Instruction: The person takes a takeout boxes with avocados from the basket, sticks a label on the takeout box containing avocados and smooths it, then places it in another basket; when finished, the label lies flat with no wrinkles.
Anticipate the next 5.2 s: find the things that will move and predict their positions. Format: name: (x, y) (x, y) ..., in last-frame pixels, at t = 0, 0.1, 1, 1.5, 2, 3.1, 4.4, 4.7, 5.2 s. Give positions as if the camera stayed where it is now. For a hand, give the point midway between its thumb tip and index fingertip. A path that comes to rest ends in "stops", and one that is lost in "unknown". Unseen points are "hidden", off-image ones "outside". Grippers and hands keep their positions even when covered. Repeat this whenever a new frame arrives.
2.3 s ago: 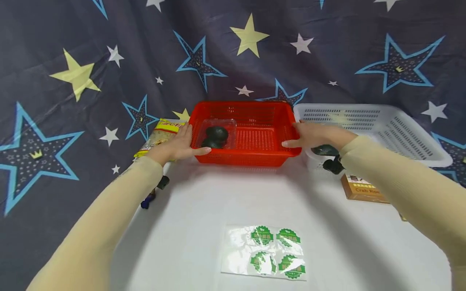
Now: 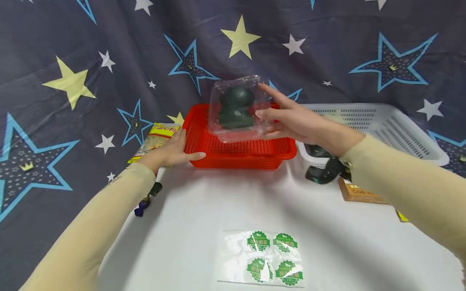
clear plastic takeout box with two avocados: (237, 109) (243, 120) (260, 193) (258, 195) (260, 194) (262, 195) (270, 193) stops
left hand: (199, 141) (200, 141) (200, 141) (200, 137) (242, 186) (250, 194) (250, 170) (253, 169) (252, 178)
right hand: (264, 101) (272, 112) (288, 194) (286, 194) (288, 194) (283, 172) (305, 200) (307, 203) (309, 190)

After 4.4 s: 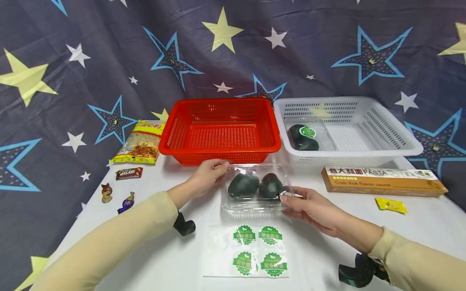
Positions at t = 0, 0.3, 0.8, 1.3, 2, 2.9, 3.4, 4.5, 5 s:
round green label sticker: (244, 235) (244, 235) (244, 235) (244, 235) (244, 235) (244, 235) (243, 240) hidden (260, 183)
left hand: (236, 166) (239, 165) (237, 174) (242, 186) (242, 186) unknown
right hand: (289, 194) (291, 197) (293, 183) (287, 186) (283, 185) (247, 237) (245, 241) (254, 240) (261, 179)

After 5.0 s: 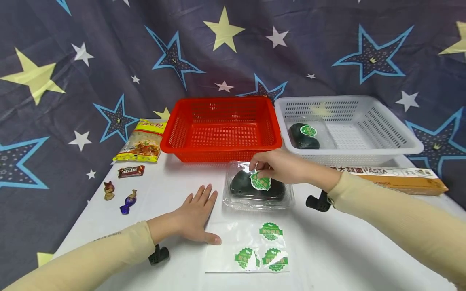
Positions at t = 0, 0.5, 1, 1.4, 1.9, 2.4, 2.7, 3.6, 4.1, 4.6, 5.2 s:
left hand: (225, 216) (226, 211) (247, 185) stops
right hand: (262, 177) (256, 180) (256, 183) (260, 186) (264, 194) (248, 199) (256, 195) (260, 197) unknown

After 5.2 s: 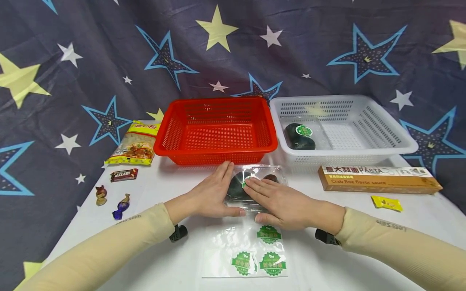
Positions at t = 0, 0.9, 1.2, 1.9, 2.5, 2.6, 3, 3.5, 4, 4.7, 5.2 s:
right hand: (257, 205) (261, 200) (269, 195) (250, 203) (255, 193) (258, 194) (258, 204) (244, 201) (259, 204) (276, 190) (288, 189)

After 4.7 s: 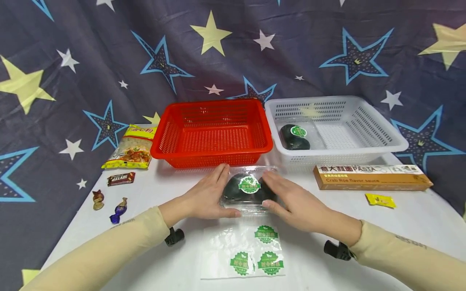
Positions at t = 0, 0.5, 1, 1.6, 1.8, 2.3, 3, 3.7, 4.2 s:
clear plastic takeout box with two avocados: (250, 190) (250, 189) (251, 189) (256, 186) (258, 187) (262, 188) (286, 195) (388, 150) (399, 95)
round green label sticker: (249, 184) (248, 184) (250, 181) (252, 178) (254, 179) (259, 180) (284, 183) (382, 134) (393, 86)
left hand: (241, 189) (238, 182) (234, 179) (239, 184) (241, 185) (243, 187) (285, 144) (291, 139) (291, 138)
right hand: (272, 189) (284, 188) (286, 183) (293, 178) (290, 179) (291, 177) (317, 175) (424, 119) (440, 66)

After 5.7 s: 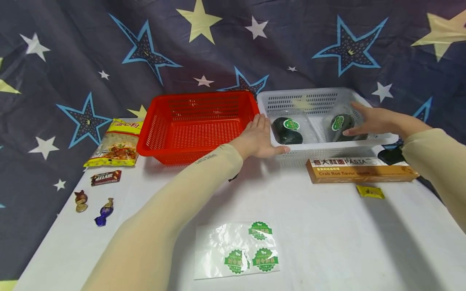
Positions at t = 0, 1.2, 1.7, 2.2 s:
clear plastic takeout box with two avocados: (347, 127) (334, 126) stops

